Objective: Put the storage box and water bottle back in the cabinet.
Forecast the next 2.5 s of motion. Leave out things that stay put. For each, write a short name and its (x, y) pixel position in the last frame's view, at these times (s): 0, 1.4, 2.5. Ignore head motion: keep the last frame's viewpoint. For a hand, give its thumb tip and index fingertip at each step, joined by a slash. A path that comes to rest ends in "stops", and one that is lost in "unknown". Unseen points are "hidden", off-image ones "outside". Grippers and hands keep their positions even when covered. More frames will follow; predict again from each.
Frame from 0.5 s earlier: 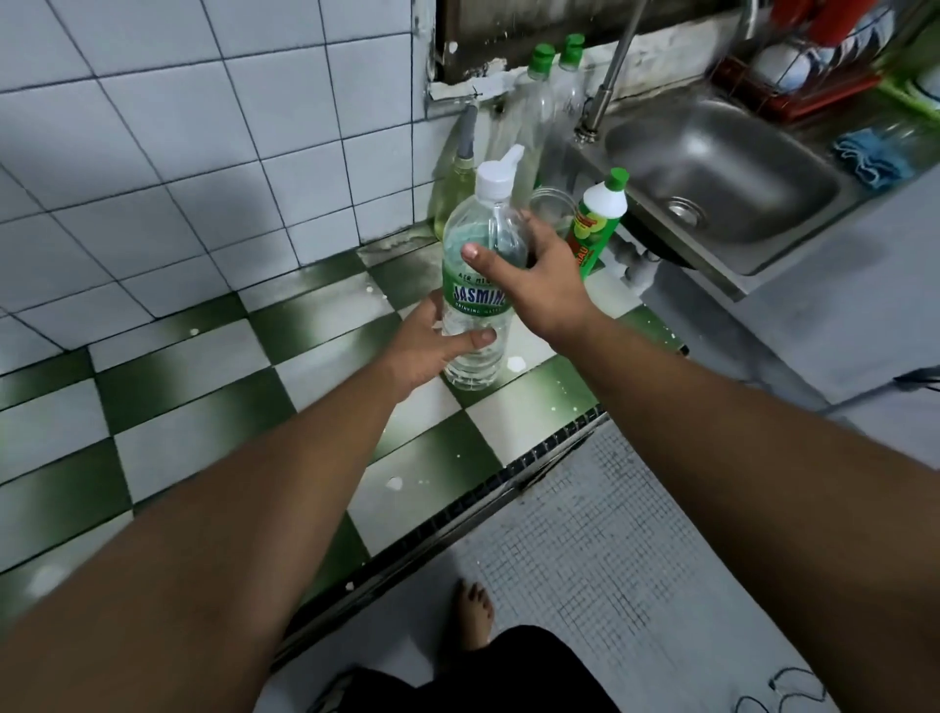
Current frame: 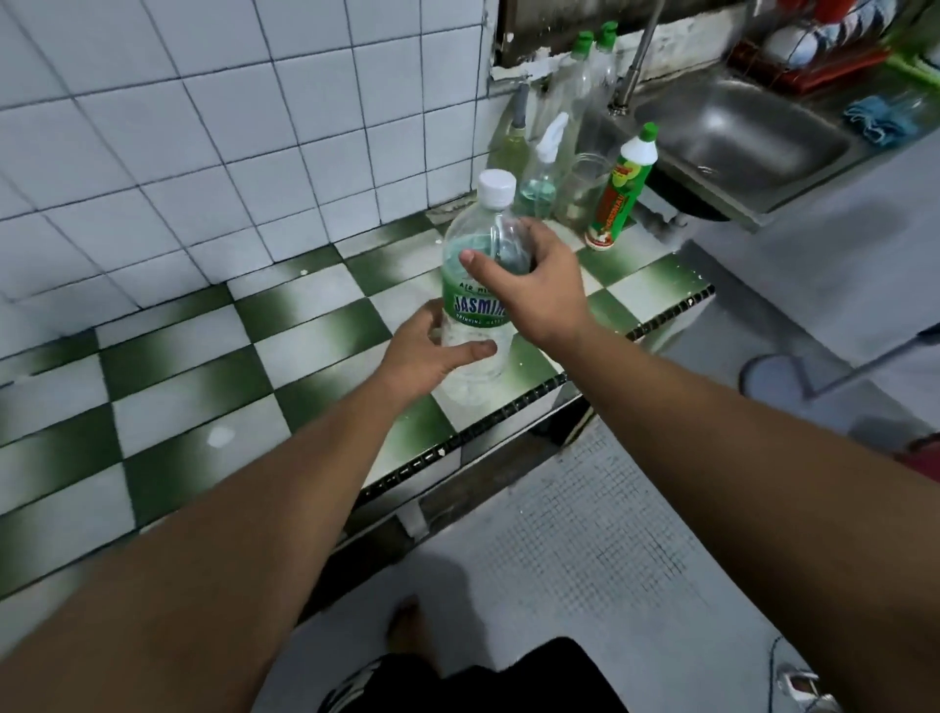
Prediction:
clear water bottle with green label and white cap: (483, 282) (355, 585) (343, 546)
left hand: (498, 350)/(468, 312) (380, 615)/(358, 587) (358, 582)/(315, 551)
right hand: (460, 254)/(488, 236) (344, 604)/(357, 558) (338, 577)/(359, 532)

